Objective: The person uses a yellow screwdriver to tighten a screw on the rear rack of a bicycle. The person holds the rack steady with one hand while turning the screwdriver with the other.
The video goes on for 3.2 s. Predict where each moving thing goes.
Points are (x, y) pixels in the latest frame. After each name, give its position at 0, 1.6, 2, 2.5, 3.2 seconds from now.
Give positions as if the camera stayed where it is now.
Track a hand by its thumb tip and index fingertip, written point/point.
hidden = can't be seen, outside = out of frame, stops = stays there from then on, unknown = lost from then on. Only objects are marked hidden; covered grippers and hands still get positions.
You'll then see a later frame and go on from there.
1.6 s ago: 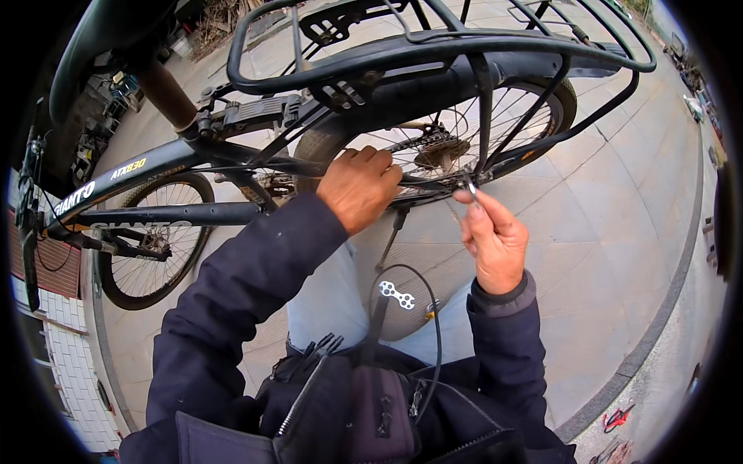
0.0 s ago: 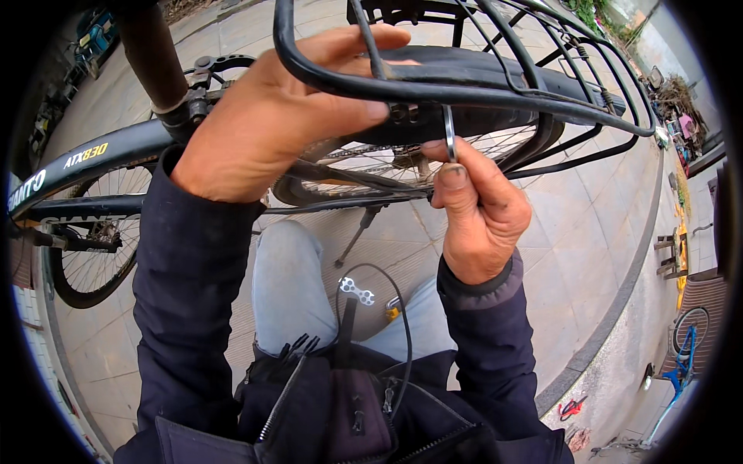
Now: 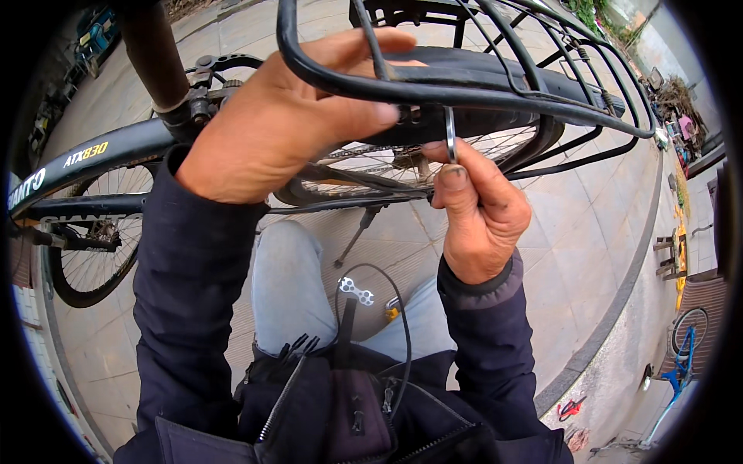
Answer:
small silver wrench: (450, 142) (406, 109) (431, 119) (454, 130) (454, 119)
left hand: (392, 121)/(407, 45) (371, 101)/(376, 26) (397, 105)/(395, 33) (403, 117)/(411, 36) (406, 115)/(420, 47)
right hand: (439, 173)/(441, 141) (403, 127)/(425, 135) (407, 135)/(423, 154) (435, 146)/(434, 141) (449, 135)/(438, 127)

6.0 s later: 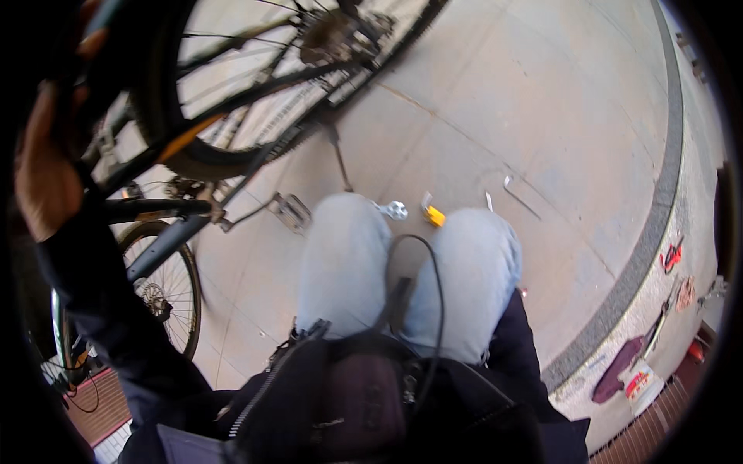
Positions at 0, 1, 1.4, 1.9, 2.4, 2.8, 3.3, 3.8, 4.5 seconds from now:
yellow-handled screwdriver: hidden (453, 190) (412, 192) (381, 198) (227, 301) (271, 260) (259, 280) (290, 261) (254, 274)
right hand: (499, 265)/(508, 259) (467, 421)/(551, 284) (450, 443)/(514, 295) (520, 452)/(460, 322) unknown

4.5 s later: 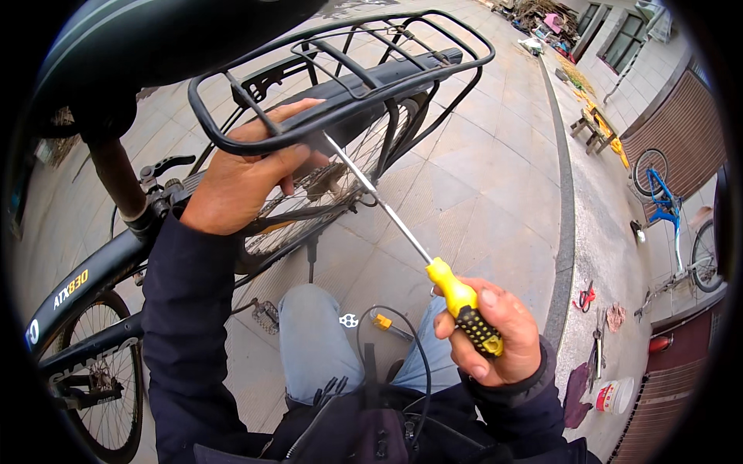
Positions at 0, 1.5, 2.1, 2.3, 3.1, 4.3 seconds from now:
right hand: (489, 291)/(448, 280) (470, 310)/(466, 276) (479, 293)/(462, 275) (511, 297)/(474, 268) (490, 304)/(478, 273) (442, 328)/(479, 294)

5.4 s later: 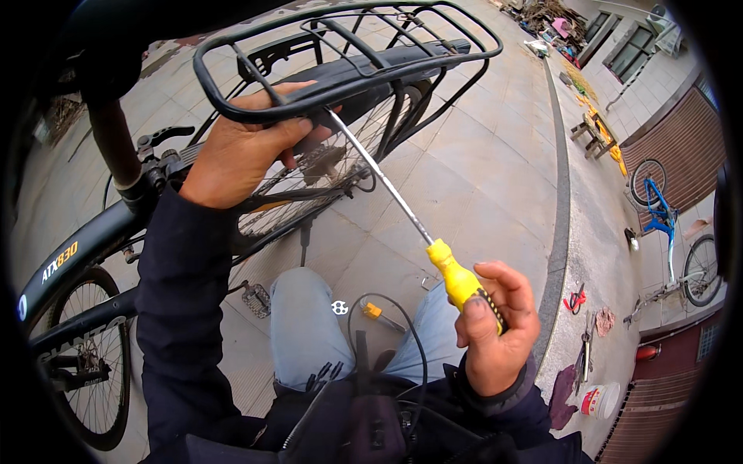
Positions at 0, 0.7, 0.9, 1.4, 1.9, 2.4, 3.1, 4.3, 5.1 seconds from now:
right hand: (464, 303)/(482, 264) (448, 314)/(466, 286) (463, 305)/(465, 279) (478, 280)/(442, 288) (470, 287)/(443, 285) (443, 309)/(466, 274) (427, 317)/(458, 277) (474, 284)/(441, 276) (512, 275)/(452, 270)

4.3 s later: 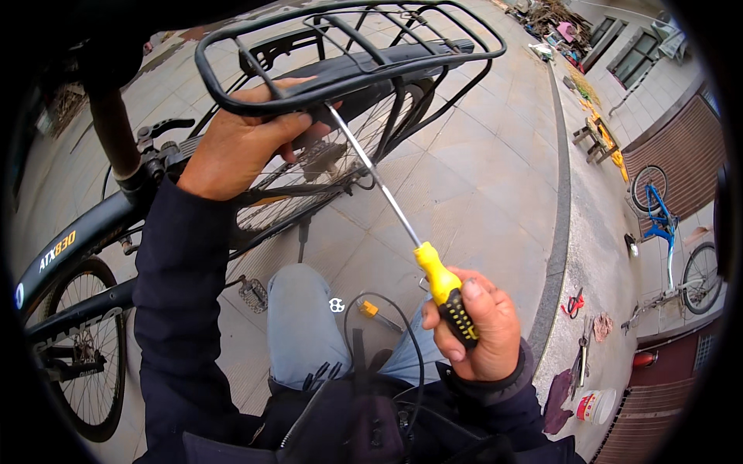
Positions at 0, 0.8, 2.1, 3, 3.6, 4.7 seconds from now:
yellow-handled screwdriver: (413, 235) (429, 227) (427, 232) (433, 231) (428, 232) (434, 229)
right hand: (472, 282)/(439, 274) (510, 275)/(450, 268) (473, 304)/(473, 269) (481, 308)/(482, 270) (441, 321)/(493, 287) (480, 302)/(491, 268)

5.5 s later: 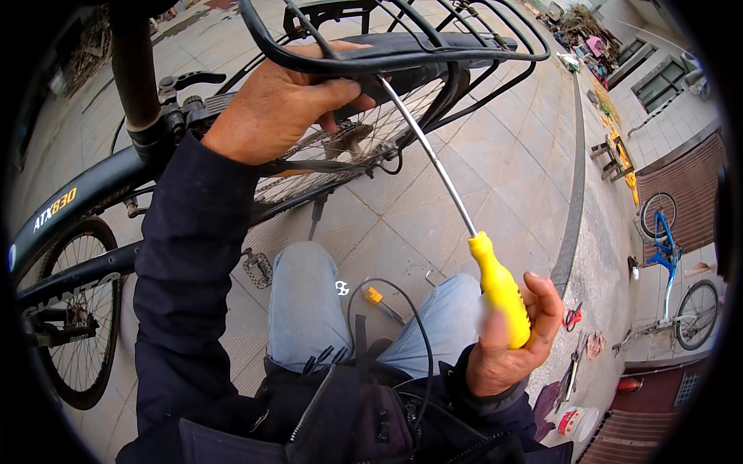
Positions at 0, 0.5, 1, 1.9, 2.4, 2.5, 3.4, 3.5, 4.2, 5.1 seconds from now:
right hand: (497, 309)/(532, 273) (487, 307)/(533, 274) (492, 306)/(527, 274) (496, 309)/(518, 274) (475, 315)/(528, 282) (489, 319)/(524, 279) (493, 309)/(531, 281) (488, 315)/(538, 291) (483, 319)/(529, 294) (484, 305)/(524, 285)

